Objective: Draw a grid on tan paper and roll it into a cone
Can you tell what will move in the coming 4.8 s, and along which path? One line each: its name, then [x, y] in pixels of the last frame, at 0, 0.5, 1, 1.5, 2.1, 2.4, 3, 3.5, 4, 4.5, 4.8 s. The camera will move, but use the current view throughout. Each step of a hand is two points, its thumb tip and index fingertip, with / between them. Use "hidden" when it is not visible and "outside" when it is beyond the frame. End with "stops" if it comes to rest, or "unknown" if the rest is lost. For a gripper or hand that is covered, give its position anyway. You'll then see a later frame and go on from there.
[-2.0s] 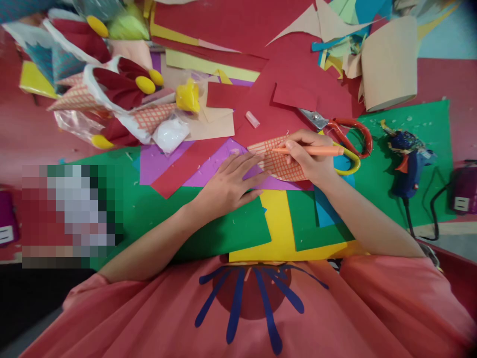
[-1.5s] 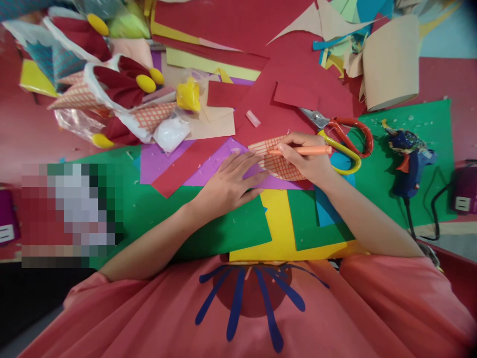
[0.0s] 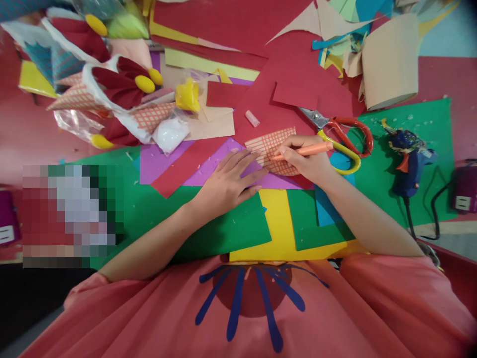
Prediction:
tan grid-patterned paper piece: [277, 149] [276, 149] [276, 149] [277, 149] [282, 158] [286, 169] [286, 170] [286, 170] [283, 164] [283, 165] [281, 158]
orange marker pen: [303, 151] [305, 151] [305, 152] [304, 154] [316, 149] [305, 150] [304, 150] [304, 151] [308, 151] [304, 152] [311, 152]
left hand: [259, 186]/[269, 171] [258, 186]/[269, 171] [259, 186]/[268, 171] [258, 185]/[268, 171] [259, 187]/[266, 174] [263, 197]/[269, 183] [262, 196]/[269, 182] [263, 197]/[269, 183] [258, 190]/[265, 176] [258, 190]/[265, 176] [259, 186]/[268, 169]
right hand: [278, 149]/[278, 160] [281, 152]/[281, 164] [282, 156]/[287, 168] [280, 156]/[285, 168] [291, 137]/[286, 155] [279, 143]/[280, 156] [277, 147]/[282, 160] [279, 148]/[283, 160] [282, 144]/[282, 158] [279, 151]/[283, 163] [285, 143]/[283, 156]

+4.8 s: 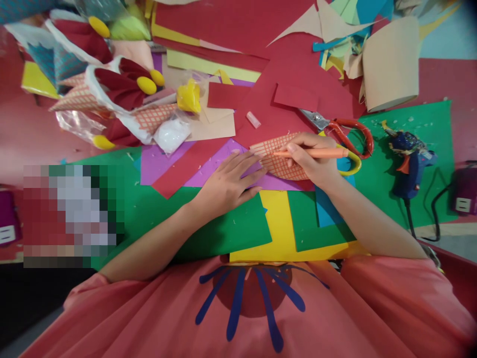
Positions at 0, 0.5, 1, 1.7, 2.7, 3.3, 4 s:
tan grid-patterned paper piece: [282, 159] [281, 157] [281, 157] [280, 155] [282, 157] [288, 171] [288, 172]
right hand: [286, 144]/[284, 157] [277, 152]/[278, 163] [278, 151]/[279, 162] [279, 154]/[278, 167] [286, 145]/[286, 163] [277, 148]/[275, 155] [278, 150]/[279, 161]

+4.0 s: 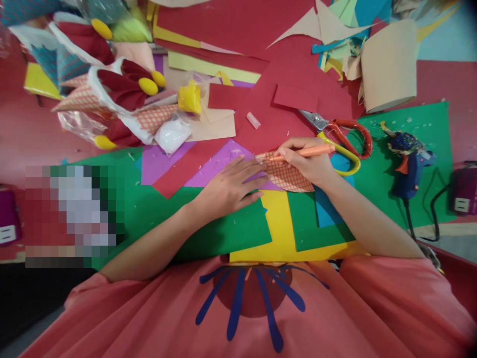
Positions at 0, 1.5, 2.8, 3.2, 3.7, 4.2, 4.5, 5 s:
tan grid-patterned paper piece: [288, 172] [284, 165] [282, 155] [282, 155] [281, 154] [288, 168] stops
left hand: [260, 192]/[268, 180] [258, 188]/[266, 174] [258, 183]/[264, 171] [258, 183]/[264, 170] [257, 183]/[263, 171] [259, 190]/[264, 174] stops
right hand: [278, 151]/[279, 161] [282, 149]/[278, 157] [278, 152]/[276, 160] [281, 152]/[280, 164] [283, 158]/[281, 169] [286, 137]/[283, 152] [279, 146]/[278, 155] [278, 150]/[277, 158]

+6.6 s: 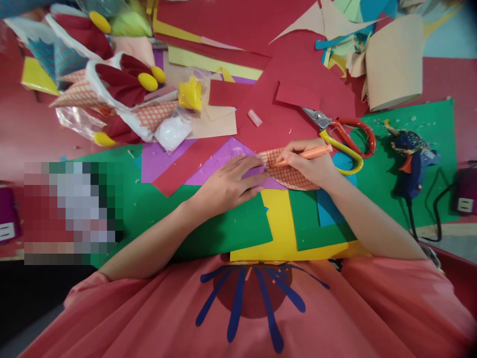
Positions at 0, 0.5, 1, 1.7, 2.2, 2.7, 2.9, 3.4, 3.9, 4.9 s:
orange marker pen: [304, 156] [304, 158] [307, 155] [297, 153] [298, 153] [302, 155] [301, 156] [303, 151] [294, 154] [322, 136]
left hand: [260, 187]/[267, 177] [259, 186]/[268, 176] [260, 186]/[266, 176] [260, 186]/[266, 177] [260, 182]/[264, 170] [258, 179]/[263, 164] [258, 179]/[262, 163] [258, 178]/[262, 167] stops
right hand: [282, 155]/[281, 166] [281, 158]/[281, 170] [283, 155]/[284, 166] [276, 150]/[273, 153] [277, 151]/[274, 156] [278, 154]/[276, 162] [277, 156]/[274, 163] [279, 148]/[276, 155] [272, 155]/[267, 154] [321, 113]/[290, 128]

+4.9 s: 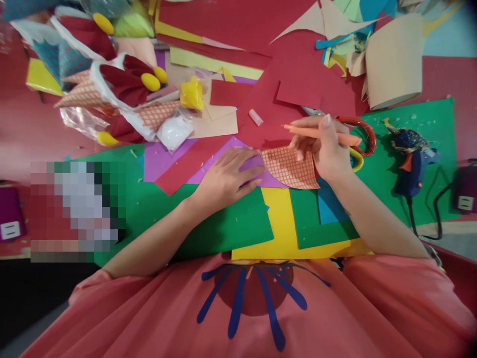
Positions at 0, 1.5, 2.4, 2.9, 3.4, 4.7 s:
tan grid-patterned paper piece: [292, 167] [290, 161] [290, 161] [290, 161] [294, 139] [255, 152]
orange marker pen: [322, 134] [316, 148] [294, 163] [256, 116] [245, 109] [245, 109]
translucent pink marker cap: hidden [260, 154] [259, 165] [226, 132] [224, 125] [224, 125]
left hand: [259, 179]/[263, 169] [266, 152]/[261, 153] [260, 165]/[258, 166] [225, 131]/[224, 129] [238, 139]/[228, 112] [252, 159]/[247, 124]
right hand: [322, 111]/[290, 127] [324, 139]/[315, 143] [291, 165]/[289, 161] [314, 140]/[313, 123] [320, 134]/[315, 132] [272, 172]/[263, 173]

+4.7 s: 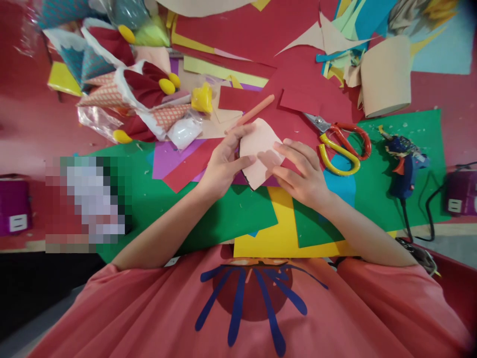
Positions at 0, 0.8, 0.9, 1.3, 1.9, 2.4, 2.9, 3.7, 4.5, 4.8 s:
tan grid-patterned paper piece: [260, 152] [262, 158] [262, 158] [262, 154] [265, 162] [266, 155] [272, 158] [271, 170] stops
left hand: [257, 159]/[254, 127] [257, 155]/[266, 153] [255, 154]/[265, 143] [258, 158]/[263, 135] [270, 171]/[263, 152] [262, 158]/[254, 140] [269, 167]/[263, 148] [256, 161]/[271, 154] [260, 172]/[274, 176] [260, 174]/[273, 178]
right hand: [275, 172]/[267, 173] [272, 178]/[264, 178] [272, 178]/[266, 175] [277, 173]/[276, 172] [278, 169]/[288, 170] [280, 169]/[285, 143] [283, 164]/[283, 146] [292, 151]/[281, 146] [290, 153]/[296, 153] [291, 154]/[298, 153]

